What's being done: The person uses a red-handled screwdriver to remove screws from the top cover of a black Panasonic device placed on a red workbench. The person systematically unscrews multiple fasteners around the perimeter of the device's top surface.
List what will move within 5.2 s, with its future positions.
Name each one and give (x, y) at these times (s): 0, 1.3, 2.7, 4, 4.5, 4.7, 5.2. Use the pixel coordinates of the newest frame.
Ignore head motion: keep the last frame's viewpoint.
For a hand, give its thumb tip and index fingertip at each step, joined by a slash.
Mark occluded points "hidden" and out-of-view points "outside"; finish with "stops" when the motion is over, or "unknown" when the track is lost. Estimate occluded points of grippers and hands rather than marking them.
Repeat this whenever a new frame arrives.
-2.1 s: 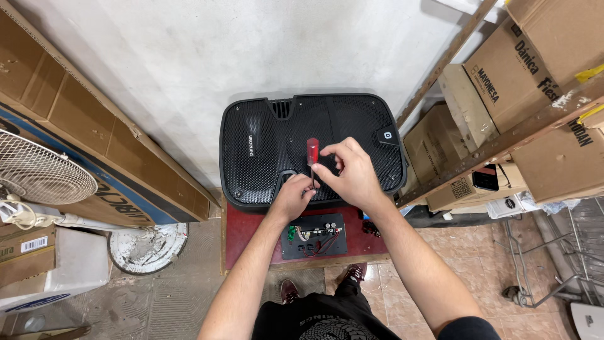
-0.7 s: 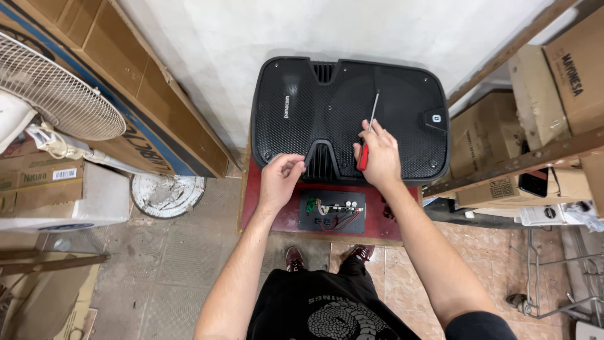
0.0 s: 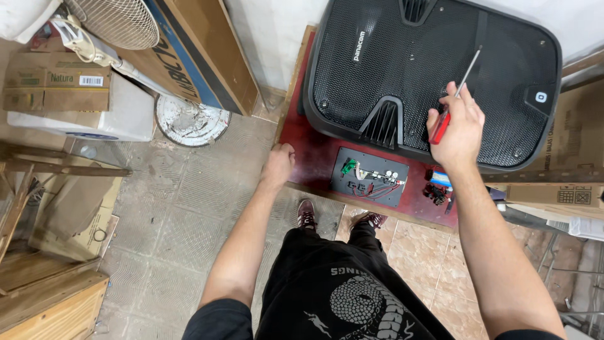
red-handled screwdriver: (452, 101) (455, 102) (454, 103) (454, 103) (449, 103) (446, 103) (456, 89)
left hand: (292, 155)/(292, 152) (288, 175)/(294, 165) (297, 188)/(302, 177) (293, 186)/(301, 179) (335, 129)/(314, 130) (348, 110)/(331, 79) (345, 109)/(330, 81)
right hand: (431, 109)/(442, 103) (434, 110)/(444, 104) (433, 110)/(444, 104) (434, 110)/(444, 104) (430, 109)/(440, 101) (428, 110)/(438, 102) (450, 78)/(442, 65)

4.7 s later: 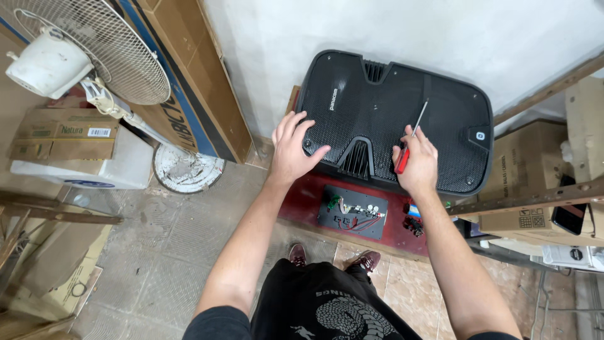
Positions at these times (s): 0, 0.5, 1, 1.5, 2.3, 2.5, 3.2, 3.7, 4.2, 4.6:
red-handled screwdriver: (410, 142) (410, 127) (353, 114) (349, 113) (331, 100) (323, 102) (320, 116) (316, 109) (307, 107) (315, 107)
left hand: (329, 147)/(314, 122) (327, 147)/(313, 125) (327, 149)/(312, 125) (325, 149)/(312, 124) (325, 148)/(314, 132) (325, 148)/(315, 132) (323, 156)/(311, 128) (319, 154)/(311, 132) stops
right hand: (395, 148)/(403, 141) (404, 119)/(398, 110) (345, 99)/(343, 116) (340, 99)/(338, 116) (316, 91)/(325, 115) (302, 96)/(325, 122) (337, 83)/(321, 100) (319, 80)/(321, 88) (309, 82)/(306, 82) (328, 79)/(313, 82)

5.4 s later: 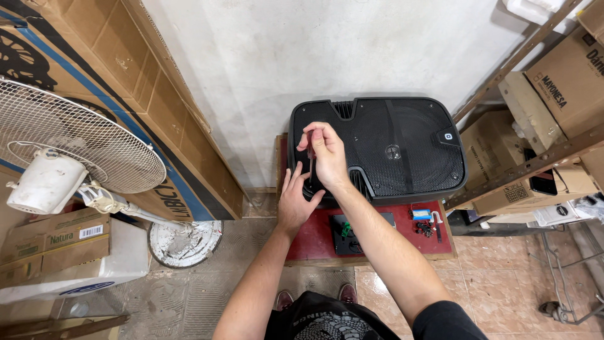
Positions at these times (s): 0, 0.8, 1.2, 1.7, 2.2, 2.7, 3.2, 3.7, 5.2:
red-handled screwdriver: (311, 153) (314, 168) (319, 161) (314, 172) (318, 172) (317, 171) (319, 169) (328, 145) (316, 151)
right hand: (318, 127)/(306, 130) (304, 133)/(301, 152) (307, 133)/(332, 142) (306, 161)/(312, 152) (311, 163)/(320, 156) (306, 165)/(314, 150) (309, 127)/(310, 142) (330, 132)/(326, 124) (313, 136)/(311, 131)

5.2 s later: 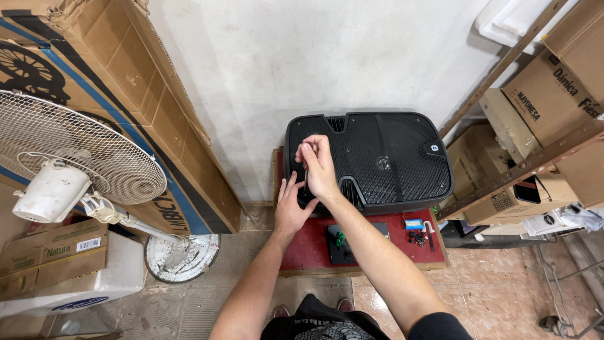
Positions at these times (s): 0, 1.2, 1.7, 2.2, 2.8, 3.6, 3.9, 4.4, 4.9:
right hand: (306, 144)/(304, 141) (320, 144)/(305, 156) (315, 143)/(301, 152) (323, 143)/(307, 154) (304, 152)/(297, 165) (303, 145)/(303, 139) (297, 152)/(293, 160) (306, 151)/(296, 162) (303, 149)/(297, 169)

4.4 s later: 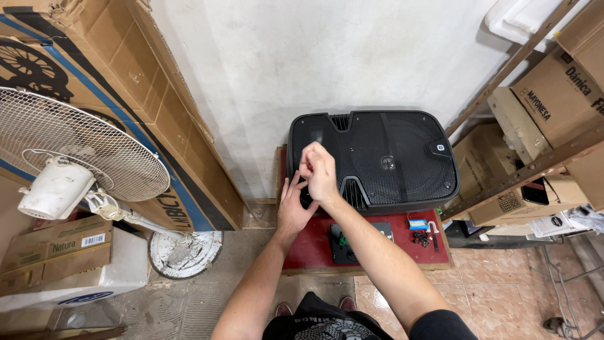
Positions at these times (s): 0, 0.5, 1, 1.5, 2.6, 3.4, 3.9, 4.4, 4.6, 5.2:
red-handled screwdriver: (310, 167) (310, 170) (309, 179) (309, 182) (319, 187) (356, 163) stops
left hand: (319, 203)/(308, 183) (319, 202)/(308, 183) (321, 200)/(307, 183) (321, 200)/(308, 184) (313, 197)/(311, 191) (308, 194)/(304, 192) (300, 201)/(300, 200) (291, 260)/(288, 256) (292, 268)/(294, 262) (295, 277)/(301, 269)
right hand: (310, 150)/(301, 161) (308, 148)/(302, 168) (302, 161)/(313, 158) (303, 164)/(310, 165) (330, 169)/(334, 175) (363, 170)/(370, 164) (360, 173)/(367, 169) (362, 172)/(369, 167) (366, 172)/(368, 166) (367, 171)/(370, 166)

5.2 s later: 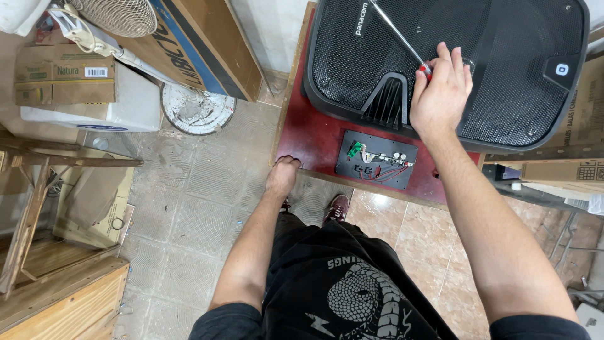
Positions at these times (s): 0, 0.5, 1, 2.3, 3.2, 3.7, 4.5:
red-handled screwdriver: (411, 49) (409, 47) (407, 50) (479, 43) outside outside outside
left hand: (292, 171)/(300, 166) (288, 172)/(300, 162) (318, 140)/(317, 135) (446, 86)/(468, 41) (455, 90)/(463, 46) stops
right hand: (421, 72)/(429, 65) (421, 73)/(428, 67) (419, 71)/(424, 69) (461, 71)/(470, 65) outside outside outside

